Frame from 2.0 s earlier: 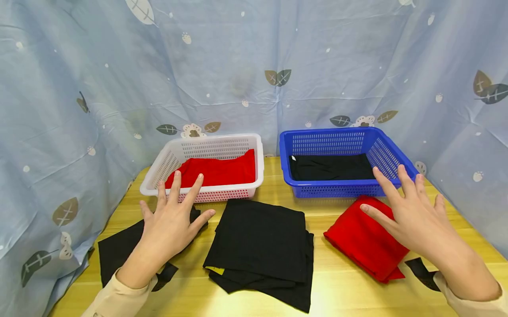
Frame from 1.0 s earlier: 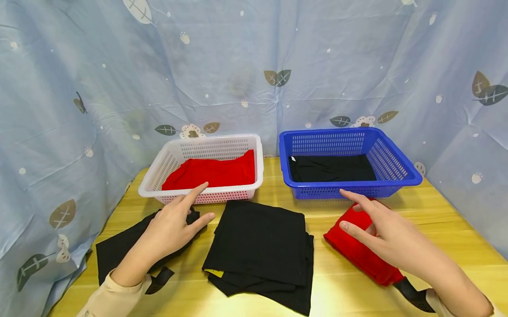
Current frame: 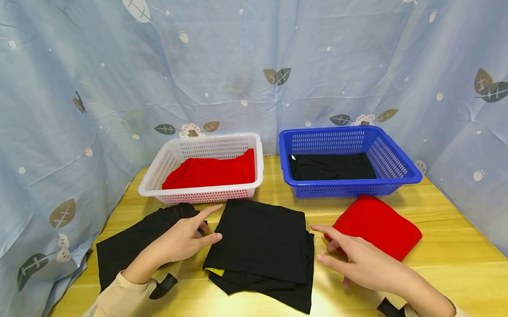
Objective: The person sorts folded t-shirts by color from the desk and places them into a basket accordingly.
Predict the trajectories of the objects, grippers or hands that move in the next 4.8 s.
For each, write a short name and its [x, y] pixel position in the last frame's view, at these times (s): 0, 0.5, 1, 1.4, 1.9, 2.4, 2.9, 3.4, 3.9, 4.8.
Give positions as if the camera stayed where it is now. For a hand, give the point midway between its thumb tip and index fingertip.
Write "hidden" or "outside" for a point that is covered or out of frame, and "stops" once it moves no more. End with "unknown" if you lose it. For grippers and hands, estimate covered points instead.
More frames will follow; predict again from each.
folded black t-shirt with yellow tag: [261, 249] [261, 249] [261, 249] [261, 248] [263, 251] [265, 252] [267, 244] [275, 229] [291, 200] [327, 158]
left hand: [219, 223] [225, 228] [229, 229] [229, 224] [235, 231] [235, 233] [235, 224] [240, 209] [253, 184] [292, 142]
right hand: [312, 242] [304, 242] [293, 240] [294, 239] [288, 242] [288, 243] [294, 234] [307, 218] [324, 188] [355, 140]

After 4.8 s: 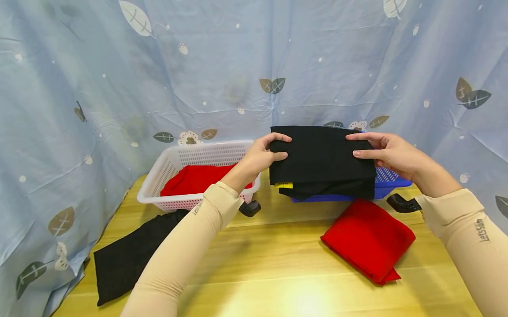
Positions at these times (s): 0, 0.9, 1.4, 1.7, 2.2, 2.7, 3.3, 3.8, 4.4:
folded black t-shirt with yellow tag: [321, 162] [335, 154] [335, 160] [336, 164] [336, 166] [336, 166] stops
left hand: [287, 148] [303, 148] [305, 155] [306, 160] [304, 167] [307, 173] [311, 169] [312, 164] [290, 163]
right hand: [348, 145] [356, 138] [357, 148] [356, 156] [359, 163] [355, 168] [353, 169] [349, 163] [332, 160]

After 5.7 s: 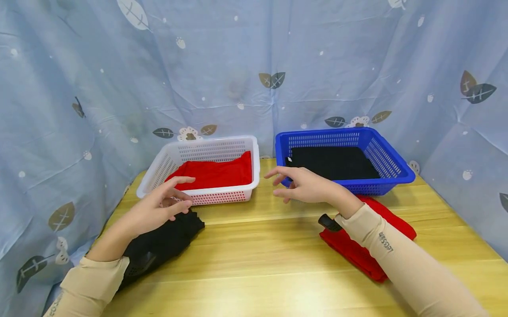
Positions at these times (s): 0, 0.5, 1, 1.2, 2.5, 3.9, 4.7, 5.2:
narrow folded black t-shirt: [148, 247] [148, 247] [148, 247] [148, 247] [149, 247] [180, 252] [189, 243] [205, 226]
left hand: [191, 193] [160, 208] [127, 225] [116, 231] [119, 248] [158, 248] [163, 234] [179, 215]
right hand: [266, 186] [244, 200] [220, 211] [211, 217] [186, 230] [197, 239] [214, 228] [234, 211]

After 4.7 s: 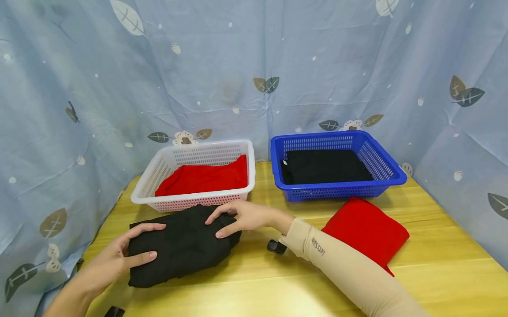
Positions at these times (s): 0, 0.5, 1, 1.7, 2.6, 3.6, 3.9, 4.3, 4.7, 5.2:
narrow folded black t-shirt: [184, 246] [201, 225] [231, 195] [273, 171] [319, 156] [325, 164] stops
left hand: [158, 238] [175, 218] [203, 190] [246, 161] [293, 143] [301, 159] [301, 160] [300, 161] [300, 161] [306, 164]
right hand: [210, 232] [230, 214] [259, 187] [297, 165] [339, 146] [344, 162] [345, 163] [345, 163] [345, 164] [351, 162]

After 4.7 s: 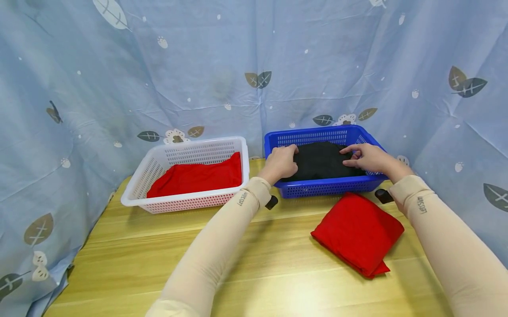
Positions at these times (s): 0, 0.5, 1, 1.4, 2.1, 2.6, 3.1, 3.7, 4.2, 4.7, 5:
folded red t-shirt: [358, 233] [358, 233] [358, 233] [358, 233] [359, 236] [353, 238] [325, 244] [277, 251] [270, 251] stops
left hand: [294, 157] [300, 161] [304, 179] [318, 217] [327, 257] [322, 257] [286, 246] [245, 242] [239, 241] [247, 242] [247, 246]
right hand: [340, 160] [346, 158] [362, 163] [371, 182] [373, 217] [363, 224] [342, 238] [304, 255] [298, 241] [285, 244] [283, 246]

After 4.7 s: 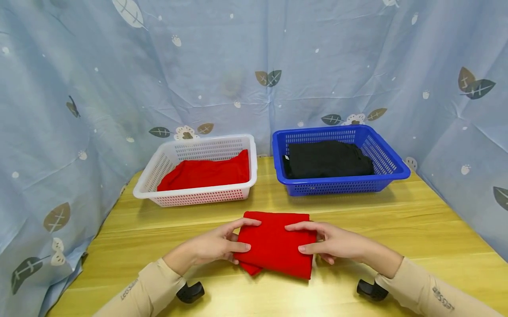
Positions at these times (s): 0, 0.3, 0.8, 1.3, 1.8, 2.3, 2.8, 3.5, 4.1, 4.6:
folded red t-shirt: [275, 244] [275, 245] [272, 236] [258, 212] [231, 179] [213, 162] [207, 168] [207, 174] stops
left hand: [254, 237] [254, 241] [249, 236] [233, 216] [208, 183] [192, 165] [190, 169] [189, 178] [188, 179] [192, 180]
right hand: [291, 240] [290, 242] [289, 235] [276, 212] [250, 176] [231, 159] [223, 164] [219, 177] [221, 177] [217, 181]

